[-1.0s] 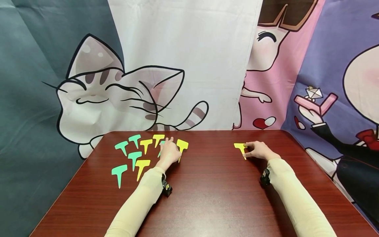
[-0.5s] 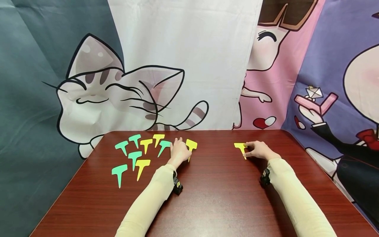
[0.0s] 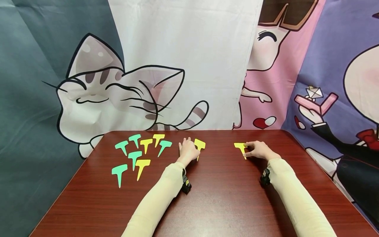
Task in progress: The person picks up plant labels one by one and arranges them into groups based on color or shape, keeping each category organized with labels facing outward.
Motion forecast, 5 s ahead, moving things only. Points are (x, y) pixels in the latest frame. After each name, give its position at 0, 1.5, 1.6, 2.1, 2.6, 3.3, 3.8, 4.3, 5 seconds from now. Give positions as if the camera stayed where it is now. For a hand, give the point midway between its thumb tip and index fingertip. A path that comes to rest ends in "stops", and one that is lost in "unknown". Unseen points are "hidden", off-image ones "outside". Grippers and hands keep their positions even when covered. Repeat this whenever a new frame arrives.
yellow T-shaped plant label: (200, 146) (220, 147) (221, 147) (225, 147) stops
left hand: (196, 153) (217, 151) (218, 151) (223, 152) (224, 151) (225, 153) (224, 153) (219, 146) unknown

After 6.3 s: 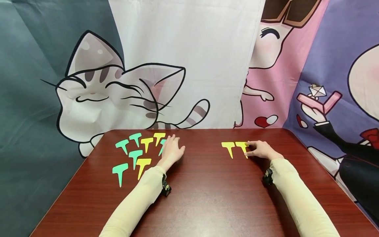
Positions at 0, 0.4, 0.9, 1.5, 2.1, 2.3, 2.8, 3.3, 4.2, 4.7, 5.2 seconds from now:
left hand: (181, 142) (174, 145) (165, 148) (154, 157) (149, 160) (145, 163) (141, 169) stops

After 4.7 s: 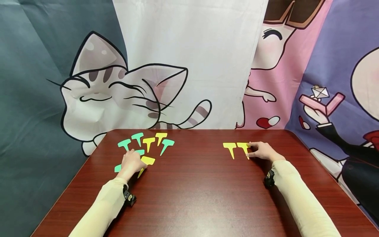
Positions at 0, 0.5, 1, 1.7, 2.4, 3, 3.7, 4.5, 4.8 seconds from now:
yellow T-shaped plant label: (147, 163) (147, 162) (147, 162) (148, 161) (150, 161) (151, 161) (159, 159) (171, 156) (176, 154)
left hand: (142, 168) (141, 168) (142, 167) (141, 167) (143, 167) (145, 168) (155, 166) (167, 163) (172, 160)

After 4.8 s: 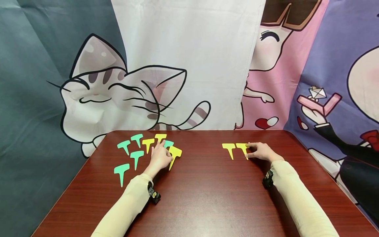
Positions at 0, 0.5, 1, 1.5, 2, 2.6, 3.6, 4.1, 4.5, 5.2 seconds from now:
yellow T-shaped plant label: (175, 154) (182, 151) (189, 149) (193, 148) (199, 148) (207, 148) (217, 147) stops
left hand: (171, 161) (178, 157) (184, 155) (188, 154) (194, 152) (203, 151) (214, 150) (216, 151) stops

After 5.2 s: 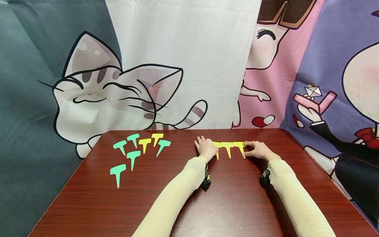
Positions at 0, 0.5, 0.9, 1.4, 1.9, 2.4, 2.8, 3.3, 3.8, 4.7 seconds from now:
left hand: (215, 150) (214, 151) (211, 149) (204, 141) unknown

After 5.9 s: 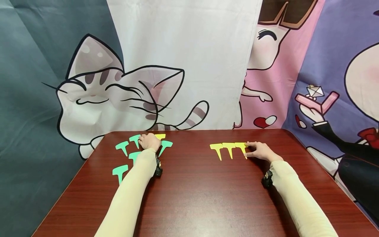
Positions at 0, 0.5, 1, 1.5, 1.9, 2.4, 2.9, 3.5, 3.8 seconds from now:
yellow T-shaped plant label: (160, 137) (159, 137) (159, 137) (158, 136) (142, 135) (143, 136) (144, 136) (146, 137) (147, 138)
left hand: (155, 142) (155, 141) (155, 141) (154, 141) (153, 141) (144, 137) (142, 142) stops

